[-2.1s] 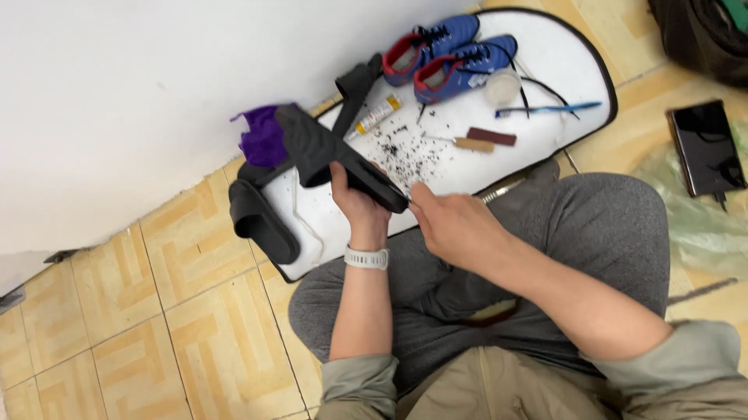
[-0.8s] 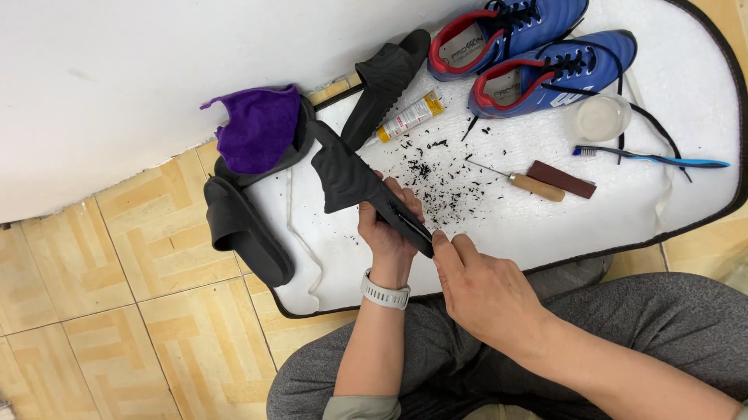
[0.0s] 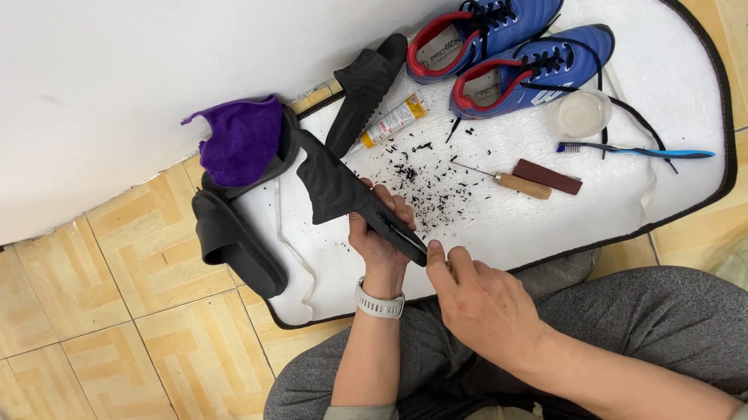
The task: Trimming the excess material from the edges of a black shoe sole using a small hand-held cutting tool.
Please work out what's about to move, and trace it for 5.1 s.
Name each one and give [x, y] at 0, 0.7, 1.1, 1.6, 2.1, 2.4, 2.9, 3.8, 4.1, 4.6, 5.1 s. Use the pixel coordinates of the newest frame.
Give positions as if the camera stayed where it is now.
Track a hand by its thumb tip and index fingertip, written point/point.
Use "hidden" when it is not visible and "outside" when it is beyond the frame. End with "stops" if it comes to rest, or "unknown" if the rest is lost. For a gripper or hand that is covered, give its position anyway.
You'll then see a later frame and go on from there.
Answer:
black slide sandal: [353, 196] [405, 190] [368, 186] [363, 186] [355, 190] [349, 191] [323, 199] [337, 212] [324, 212] [342, 214] [328, 214]
thin metal cutting tool: [422, 250] [451, 243] [451, 213] [428, 234] [421, 239] [427, 245] [431, 250] [415, 266] [420, 277] stops
left hand: [359, 202]/[371, 186] [403, 197]/[401, 180] [377, 192]/[391, 184] [363, 181]/[386, 196] [356, 189]/[376, 196] [349, 196]/[369, 195] [334, 206]/[339, 186] [344, 211]/[356, 191] [331, 214]/[342, 189] [350, 219]/[362, 191] [334, 217]/[344, 191]
right hand: [452, 277]/[436, 244] [483, 260]/[463, 236] [478, 231]/[467, 221] [448, 257]/[447, 256] [448, 263]/[435, 249] [463, 280]/[439, 243] [459, 275]/[443, 252] [437, 290]/[427, 277] [438, 290]/[451, 310] [429, 287]/[432, 299] [434, 290]/[443, 305]

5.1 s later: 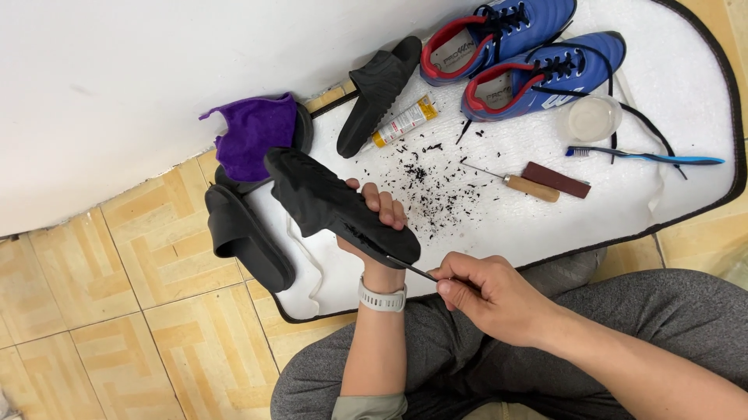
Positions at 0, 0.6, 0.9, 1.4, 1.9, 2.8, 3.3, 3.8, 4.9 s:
black slide sandal: [339, 209] [338, 208] [351, 208] [357, 206] [336, 207] [341, 206] [358, 206] [348, 205] [346, 205]
thin metal cutting tool: [425, 275] [429, 274] [427, 272] [424, 269] [428, 272] [434, 266] [434, 263] [443, 269] [435, 267]
left hand: [345, 212]/[356, 186] [346, 216]/[355, 188] [356, 211]/[369, 187] [360, 212]/[375, 187] [342, 210]/[351, 187] [348, 205]/[358, 186] [362, 206]/[373, 188] [355, 205]/[364, 188] [351, 204]/[363, 188]
right hand: [441, 285]/[449, 300] [444, 283]/[450, 299] [438, 282]/[446, 299] [434, 278]/[440, 289] [439, 281]/[448, 297] [448, 281]/[452, 283] [450, 280]/[448, 274] [460, 284]/[464, 287] [452, 285]/[458, 291]

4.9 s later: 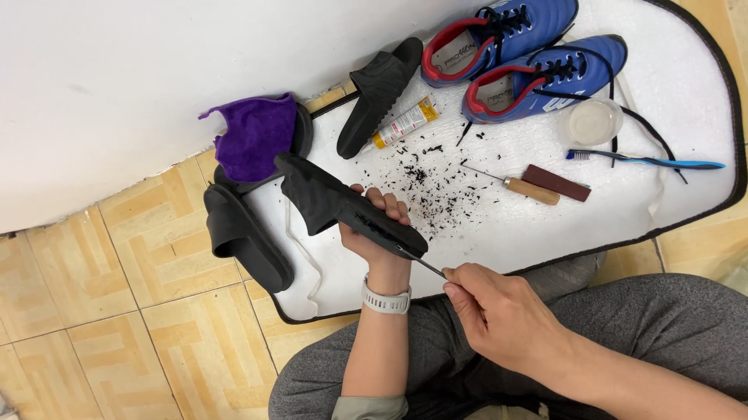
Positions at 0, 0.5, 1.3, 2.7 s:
black slide sandal: [346, 208] [362, 208] [362, 211] [363, 203]
left hand: [351, 206]/[363, 190] [372, 208]/[380, 195] [372, 211]/[379, 196] [367, 203]/[380, 191]
right hand: [453, 289]/[459, 295] [449, 281]/[453, 284] [448, 279]/[452, 283] [442, 277]/[451, 272]

